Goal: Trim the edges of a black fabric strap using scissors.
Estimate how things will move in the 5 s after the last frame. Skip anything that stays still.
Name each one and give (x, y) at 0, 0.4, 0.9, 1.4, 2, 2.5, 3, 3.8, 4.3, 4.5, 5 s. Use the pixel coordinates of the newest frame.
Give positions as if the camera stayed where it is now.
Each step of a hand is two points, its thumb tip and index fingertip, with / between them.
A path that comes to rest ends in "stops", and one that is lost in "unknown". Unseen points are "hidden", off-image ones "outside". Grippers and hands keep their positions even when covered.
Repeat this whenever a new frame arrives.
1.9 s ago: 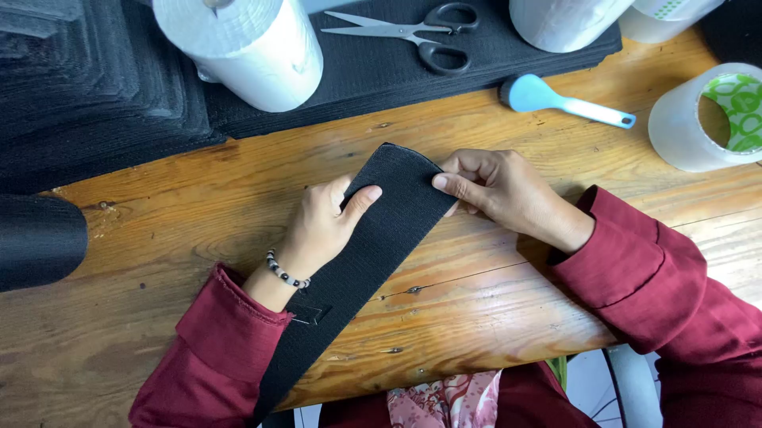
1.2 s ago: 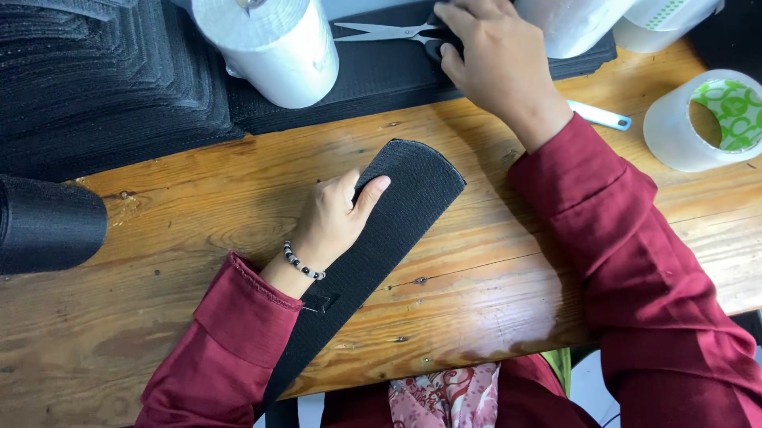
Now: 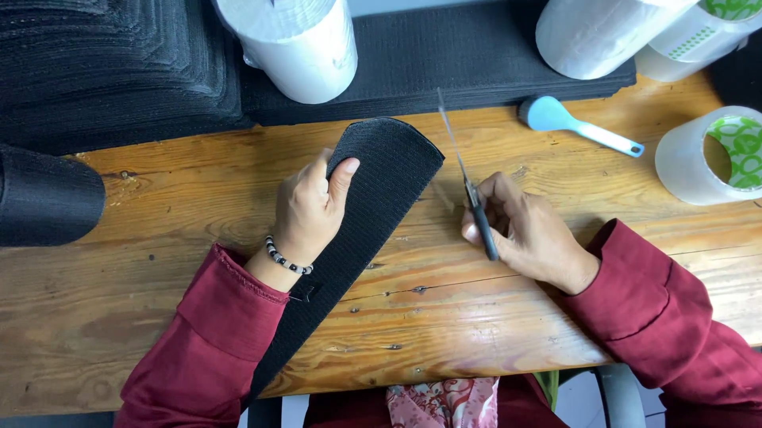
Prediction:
left hand: (356, 163)/(340, 159) (353, 165)/(341, 164) (353, 166)/(342, 166) (355, 169)/(345, 168) (355, 170)/(345, 169) (355, 169)/(346, 170) stops
right hand: (458, 235)/(472, 211) (451, 237)/(469, 216) (452, 238)/(470, 216) (452, 236)/(474, 215) (453, 240)/(479, 216) (453, 239)/(479, 214) (453, 240)/(479, 212) (454, 239)/(482, 211) (456, 238)/(485, 213) (458, 233)/(485, 211) (463, 237)/(490, 210)

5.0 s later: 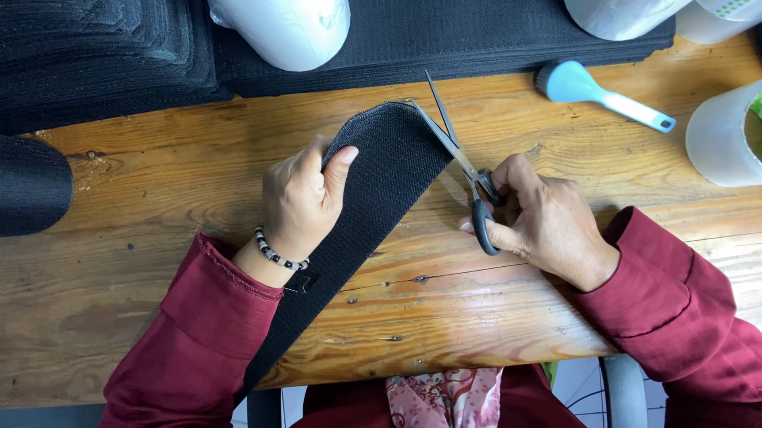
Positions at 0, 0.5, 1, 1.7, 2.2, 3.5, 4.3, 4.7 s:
black-handled scissors: (472, 174) (477, 174) (479, 177) (480, 179) (482, 179) (481, 178) (482, 182) (484, 185)
left hand: (350, 152)/(338, 156) (349, 155)/(339, 157) (348, 160)/(339, 159) (352, 167)/(346, 162) (351, 168)/(348, 161) (355, 173)/(351, 164) (358, 177)/(354, 167) (366, 183)/(361, 171)
right hand: (469, 223)/(500, 192) (482, 223)/(509, 191) (480, 227)/(508, 191) (487, 225)/(517, 193) (488, 222)/(519, 191) (480, 231)/(515, 194) (497, 218)/(519, 193) (490, 234)/(520, 189)

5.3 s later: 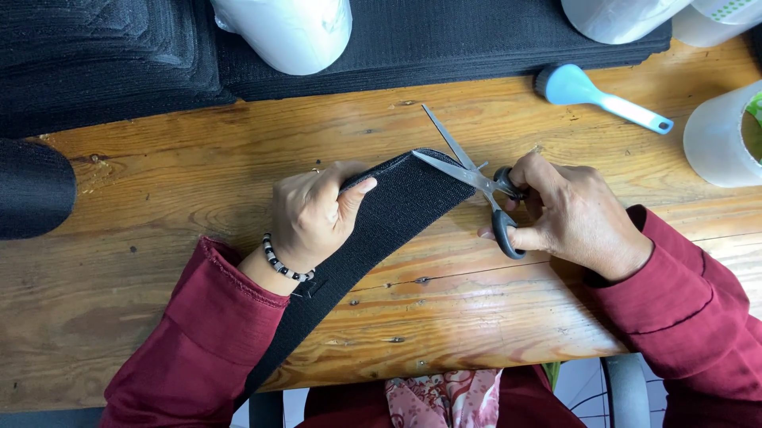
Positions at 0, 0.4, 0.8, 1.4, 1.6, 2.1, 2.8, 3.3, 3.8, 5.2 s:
black-handled scissors: (486, 184) (487, 184) (487, 184) (483, 180) (484, 180) (485, 179) (484, 179) (485, 177) (488, 175) (497, 114)
left hand: (368, 183)/(365, 173) (371, 185)/(367, 171) (373, 187)/(369, 174) (374, 187)/(373, 175) (375, 187)/(371, 175) (375, 185)/(370, 176) (379, 186)/(374, 177) (379, 186)/(375, 174) (387, 187)/(381, 175) (369, 163)/(357, 167)
right hand: (494, 229)/(525, 190) (496, 227)/(522, 190) (497, 228)/(524, 188) (498, 224)/(519, 181) (488, 228)/(519, 181) (491, 218)/(523, 180) (490, 222)/(519, 178) (503, 208)/(520, 177) (494, 218)/(523, 176) (479, 165)/(503, 128)

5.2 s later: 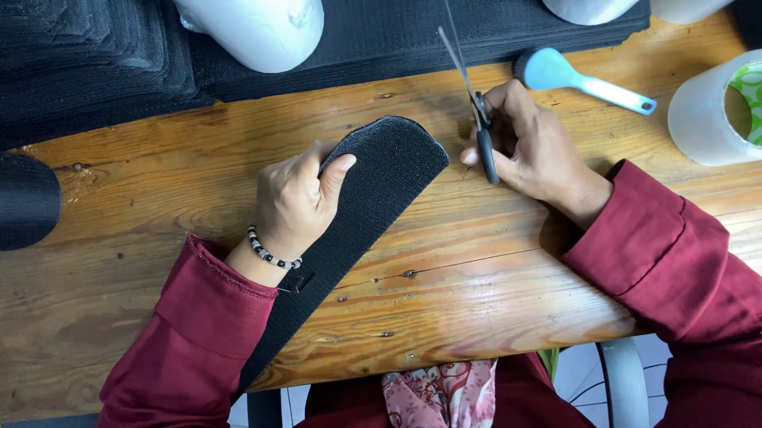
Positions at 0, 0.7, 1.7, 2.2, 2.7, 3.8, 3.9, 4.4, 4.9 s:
black-handled scissors: (476, 105) (466, 151) (460, 158) stops
right hand: (461, 157)/(484, 118) (467, 200)/(484, 155) (468, 204)/(489, 164) (472, 206)/(494, 169) (472, 202)/(496, 169) (475, 216)/(490, 170) (474, 217)/(491, 171) (473, 215)/(495, 171) (474, 212)/(497, 170)

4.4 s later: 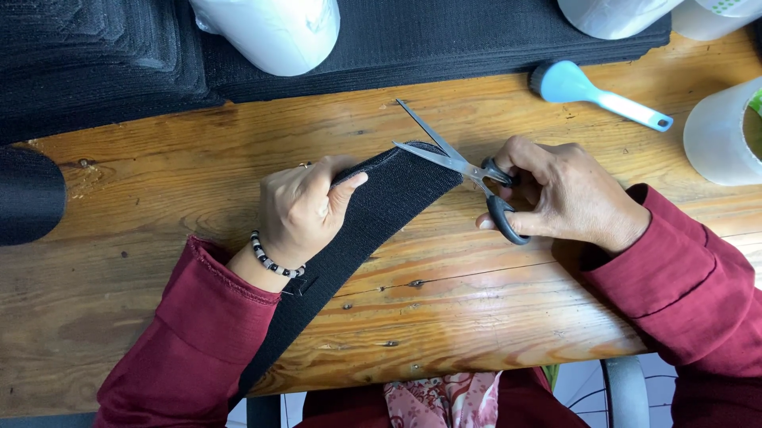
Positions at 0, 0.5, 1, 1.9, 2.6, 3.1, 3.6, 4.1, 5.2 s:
black-handled scissors: (474, 172) (474, 171) (475, 168) (471, 168) (469, 165) (480, 126) (472, 130) (472, 152) (471, 165)
left hand: (360, 177)/(354, 166) (360, 176)/(353, 165) (357, 175)/(351, 166) (361, 177)/(355, 164) (360, 176)/(355, 165) (361, 162)/(343, 165) (359, 160)/(337, 170) (358, 163)/(343, 167) (359, 172)/(349, 171)
right hand: (484, 227)/(507, 183) (484, 224)/(509, 182) (483, 217)/(512, 181) (481, 223)/(503, 172) (479, 221)/(490, 169) (460, 181)/(475, 142) (460, 181)/(477, 145) (476, 205)/(491, 160) (481, 220)/(498, 175)

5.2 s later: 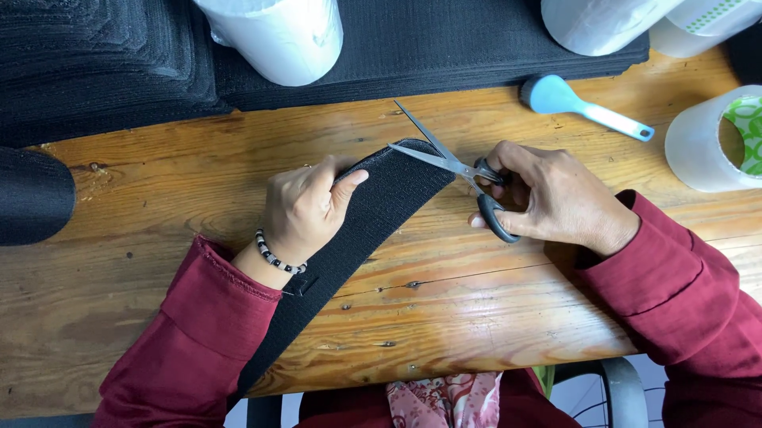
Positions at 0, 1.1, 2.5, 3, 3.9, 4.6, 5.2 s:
right hand: (475, 223)/(491, 180) (473, 220)/(499, 186) (471, 210)/(500, 185) (472, 213)/(496, 186) (479, 201)/(499, 181) (477, 211)/(498, 182) (480, 202)/(500, 180)

